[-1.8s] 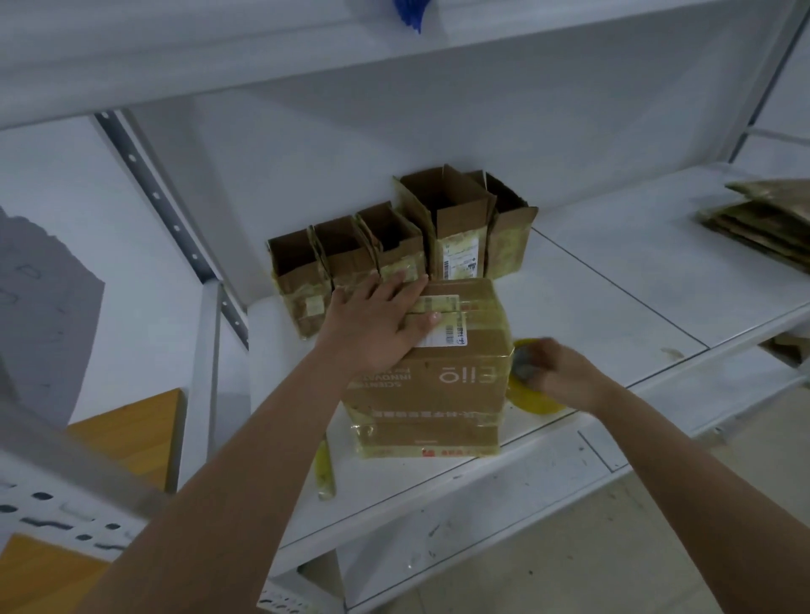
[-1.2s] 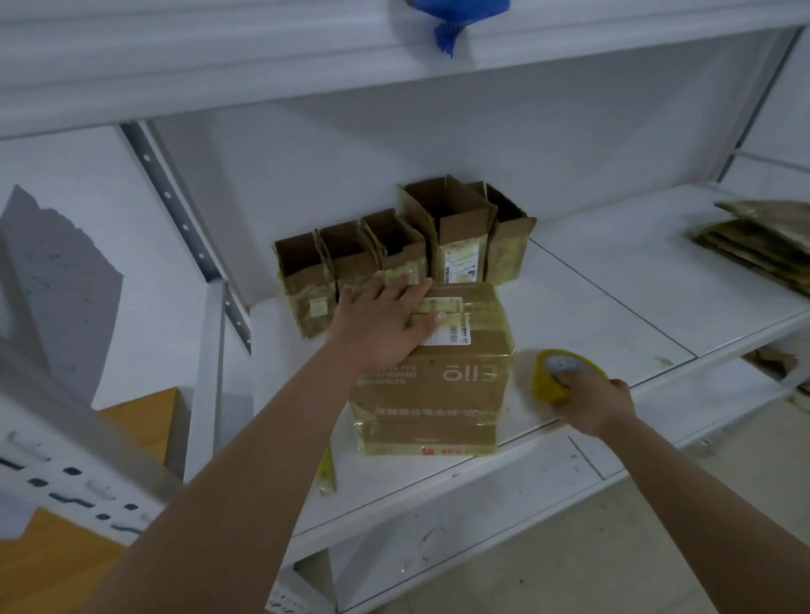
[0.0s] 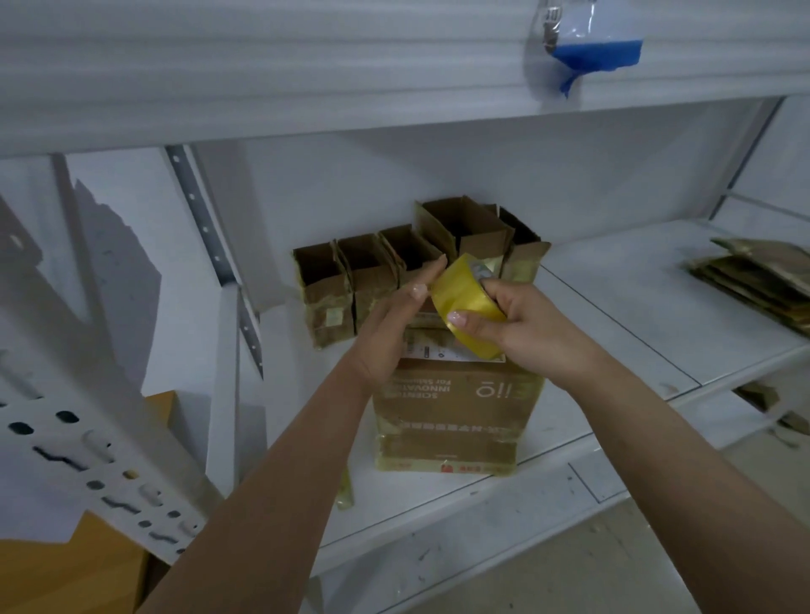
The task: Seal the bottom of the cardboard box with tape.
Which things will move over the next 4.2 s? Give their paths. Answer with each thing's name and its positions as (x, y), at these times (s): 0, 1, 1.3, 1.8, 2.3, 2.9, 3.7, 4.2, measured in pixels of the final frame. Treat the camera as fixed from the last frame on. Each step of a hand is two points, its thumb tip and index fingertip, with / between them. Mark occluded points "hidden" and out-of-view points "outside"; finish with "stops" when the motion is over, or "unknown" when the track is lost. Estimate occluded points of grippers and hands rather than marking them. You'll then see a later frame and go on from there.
brown cardboard box with shipping label: (453, 392) (459, 396) (461, 400) (465, 399) (480, 390) stops
yellow tape roll: (470, 304) (483, 317) (494, 327) (498, 330) (520, 305) (568, 313) (548, 319) (550, 321)
left hand: (432, 286)/(442, 265) (426, 281)/(449, 293) (427, 274)/(456, 293) (436, 287)/(432, 270) (410, 275)/(393, 261) (378, 281)/(364, 268) (385, 331)/(379, 324) (385, 342)/(411, 344)
right hand: (445, 313)/(451, 316) (456, 322)/(499, 334) (450, 379)/(488, 366) (471, 377)/(499, 363) (516, 267)/(502, 287) (495, 270)/(506, 287) (466, 277)/(486, 290) (467, 276)/(486, 291)

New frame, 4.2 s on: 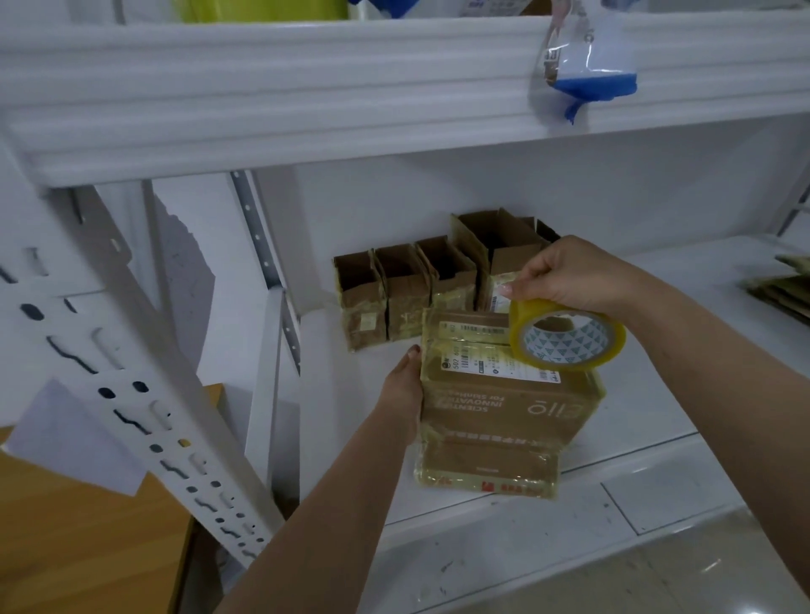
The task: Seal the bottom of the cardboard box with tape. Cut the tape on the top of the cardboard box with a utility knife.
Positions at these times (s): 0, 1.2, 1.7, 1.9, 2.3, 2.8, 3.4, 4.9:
brown cardboard box with shipping label: (499, 403) (508, 402) (499, 400) (505, 397) (504, 400) (496, 393) (499, 389) (509, 378)
yellow tape roll: (566, 332) (560, 326) (610, 346) (653, 373) (646, 420) (602, 433) (593, 430) (590, 421)
yellow utility knife: hidden hidden hidden hidden hidden (385, 441) (385, 441) (547, 321)
left hand: (413, 347)/(438, 351) (525, 416)/(500, 303) (509, 423)/(487, 311) (517, 420)/(489, 312) (510, 437)/(488, 329) (551, 348)/(500, 311) (486, 347)/(480, 320) (546, 323)/(538, 344)
right hand: (492, 287)/(511, 302) (572, 283)/(545, 303) (561, 288)/(597, 313) (598, 323)/(627, 345) (584, 373)/(626, 398) (556, 374)/(591, 409) (558, 370)/(591, 408) (578, 375)/(577, 393)

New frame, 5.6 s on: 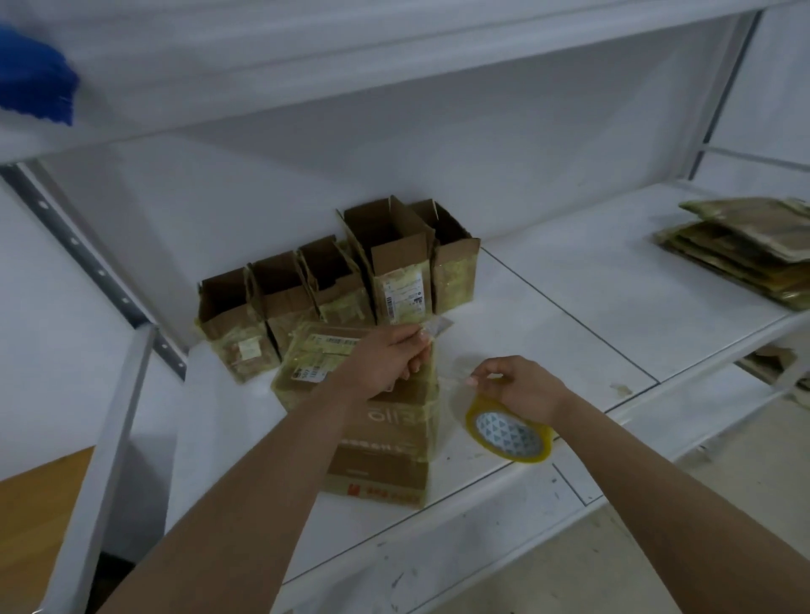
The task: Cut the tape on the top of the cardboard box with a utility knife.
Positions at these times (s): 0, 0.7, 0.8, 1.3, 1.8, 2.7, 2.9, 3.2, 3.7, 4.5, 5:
brown cardboard box with shipping label: (364, 408) (370, 405) (371, 405) (359, 401) (392, 396) (387, 437) (387, 437) (387, 437) (387, 437) (383, 416) (388, 416)
yellow tape roll: (509, 428) (519, 423) (520, 430) (515, 428) (516, 435) (513, 421) (519, 441) (515, 439) (557, 461) (509, 476) (511, 481)
yellow utility knife: (424, 333) (455, 365) (441, 347) (423, 320) (438, 351) (415, 352) (442, 357) (406, 356) (298, 409) (289, 458) (284, 470)
left hand: (427, 330)/(425, 360) (451, 354)/(436, 369) (435, 344)/(429, 370) (423, 356)/(408, 325) (433, 398)/(438, 344) (481, 342)/(459, 350) (506, 354)/(475, 378) (455, 341)/(430, 374) (343, 377)/(328, 417) (321, 431)/(320, 478) (316, 435)/(316, 478)
right hand: (463, 377)/(470, 388) (491, 363)/(484, 377) (493, 368)/(487, 382) (493, 368)/(486, 383) (506, 373)/(497, 388) (479, 347)/(463, 375) (485, 357)/(464, 372) (509, 360)/(482, 360) (492, 390)/(512, 390) (443, 421)/(473, 428) (448, 419)/(479, 426)

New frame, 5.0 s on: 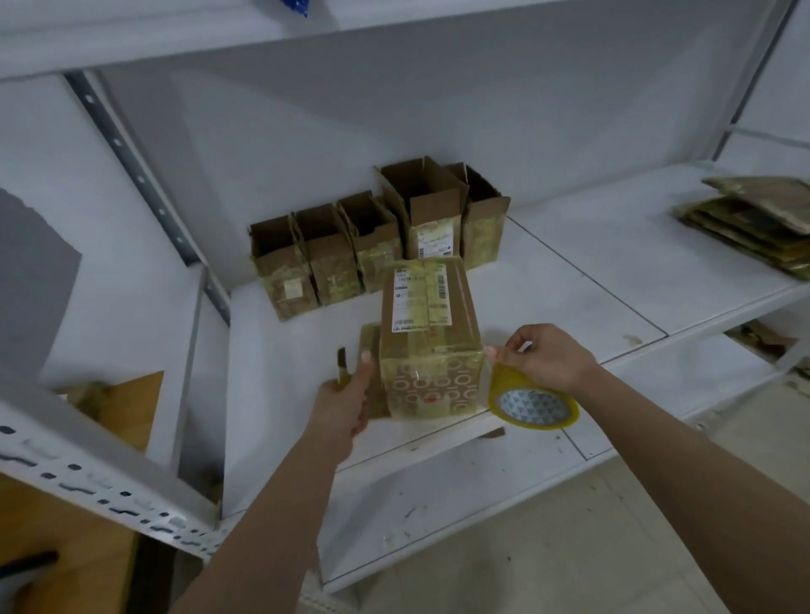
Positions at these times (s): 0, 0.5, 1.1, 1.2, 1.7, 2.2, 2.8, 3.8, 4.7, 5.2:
brown cardboard box with shipping label: (428, 339) (431, 341) (430, 342) (433, 340) (434, 338) (431, 339) (432, 338) (438, 353) (429, 341) (480, 331)
yellow tape roll: (533, 399) (536, 398) (556, 400) (561, 397) (585, 402) (586, 406) (565, 400) (578, 378) (590, 372) (616, 366)
yellow utility knife: (343, 372) (466, 294) (470, 308) (484, 325) (506, 350) (479, 307) hidden hidden (495, 304) (478, 316)
left hand: (368, 348)/(365, 386) (475, 289)/(476, 328) (470, 310)/(465, 340) (481, 323)/(473, 353) (496, 340)/(473, 347) (485, 335)/(466, 335) (490, 325)/(441, 312) (488, 345)/(466, 299) (520, 332)/(468, 283) (464, 344)/(501, 305)
right hand: (480, 344)/(505, 356) (485, 345)/(507, 360) (502, 361)/(507, 363) (515, 355)/(509, 361) (534, 342)/(530, 355) (549, 344)/(541, 357) (532, 336)/(528, 352) (553, 310)/(545, 321) (578, 303)/(564, 316) (589, 294)/(575, 309)

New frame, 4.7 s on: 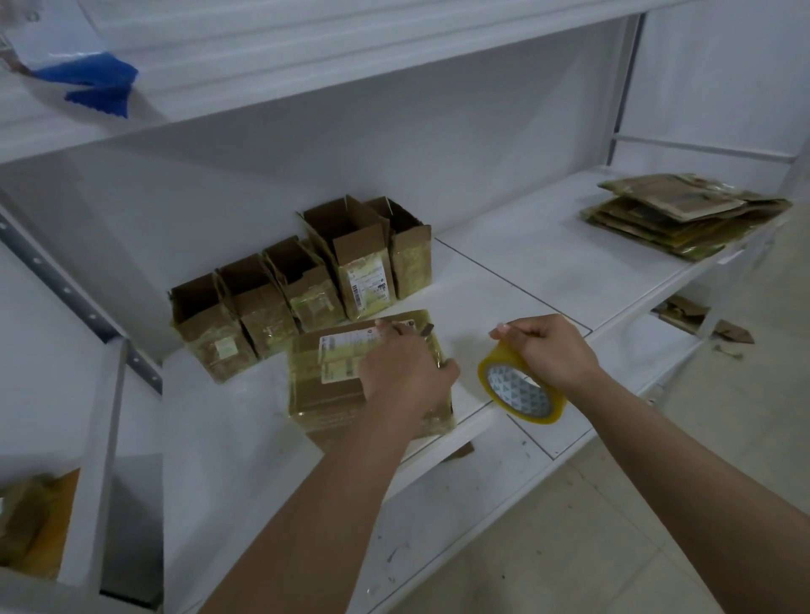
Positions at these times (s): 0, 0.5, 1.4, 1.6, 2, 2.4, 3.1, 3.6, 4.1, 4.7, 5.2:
brown cardboard box with shipping label: (367, 380) (414, 361) (394, 358) (394, 358) (394, 358) (394, 358) (411, 358) (407, 356) (417, 356) stops
yellow tape roll: (520, 384) (537, 377) (496, 356) (512, 367) (509, 357) (511, 380) (511, 396) (508, 394) (530, 399) (553, 385) (572, 402)
yellow utility knife: (424, 333) (409, 347) (335, 326) (305, 361) (285, 378) (323, 394) (337, 420) (435, 313) (445, 316) (485, 350) (462, 318)
left hand: (451, 356)/(396, 315) (399, 378)/(429, 333) (375, 321)/(360, 341) (337, 350)/(326, 383) (316, 365)/(310, 399) (348, 380)/(355, 405) (359, 402)/(359, 440) (439, 306)/(445, 334) (446, 314)/(445, 347) (480, 344)/(465, 369) (460, 319)/(454, 346)
right hand: (497, 319)/(489, 333) (502, 312)/(492, 327) (473, 295)/(466, 314) (452, 319)/(474, 328) (436, 320)/(468, 325) (450, 345)/(476, 349) (460, 347)/(477, 362) (457, 345)/(471, 362) (476, 363)/(489, 364) (503, 340)/(514, 346) (535, 352)/(546, 359)

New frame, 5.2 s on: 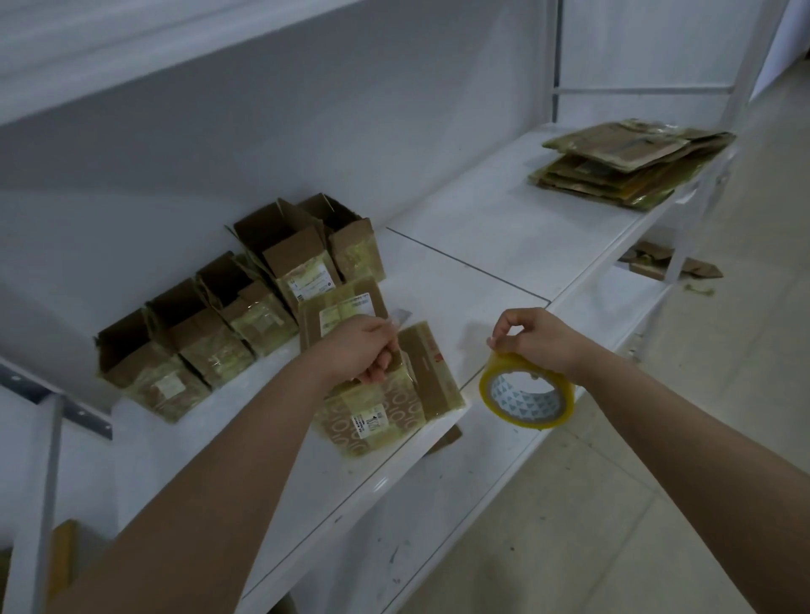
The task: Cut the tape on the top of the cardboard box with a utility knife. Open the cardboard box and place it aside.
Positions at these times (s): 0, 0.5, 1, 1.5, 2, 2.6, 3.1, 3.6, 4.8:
brown cardboard box with shipping label: (364, 370) (366, 369) (345, 366) (345, 366) (345, 366) (352, 366) (352, 368) (349, 372) (359, 365)
yellow tape roll: (526, 389) (503, 378) (476, 358) (455, 311) (474, 318) stops
yellow utility knife: (395, 322) (389, 318) (401, 324) (258, 318) (259, 440) (257, 459) stops
left hand: (399, 320)/(395, 350) (430, 322)/(406, 337) (443, 318)/(439, 333) (274, 313)/(286, 322) (262, 452)/(257, 443) (348, 380)/(343, 363) (344, 407)/(343, 370) (326, 422)/(337, 368) (370, 399)/(355, 347)
right hand: (485, 339)/(497, 346) (465, 324)/(474, 333) (435, 299)/(456, 299) (446, 288)/(451, 285) (443, 327)/(459, 317) (359, 375)/(359, 359) (386, 396)/(364, 354) (371, 405)/(364, 353) (402, 383)/(362, 352)

